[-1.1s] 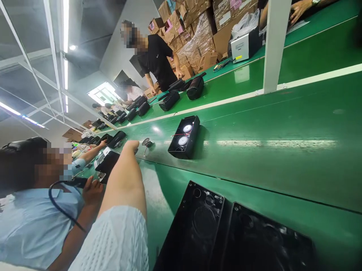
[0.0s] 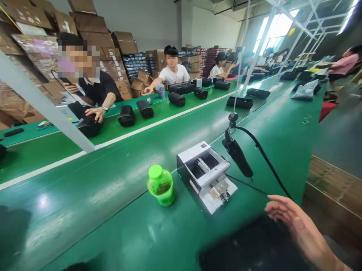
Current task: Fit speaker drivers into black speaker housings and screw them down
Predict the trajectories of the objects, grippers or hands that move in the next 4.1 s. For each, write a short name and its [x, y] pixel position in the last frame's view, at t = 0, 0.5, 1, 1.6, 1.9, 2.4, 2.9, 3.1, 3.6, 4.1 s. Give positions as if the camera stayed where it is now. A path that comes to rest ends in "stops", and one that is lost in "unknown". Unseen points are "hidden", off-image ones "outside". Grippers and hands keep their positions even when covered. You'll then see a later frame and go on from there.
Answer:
round speaker driver with red wire: hidden hidden hidden [272, 262] [268, 260] [265, 262] [256, 259] [260, 258] [262, 255] [262, 255]

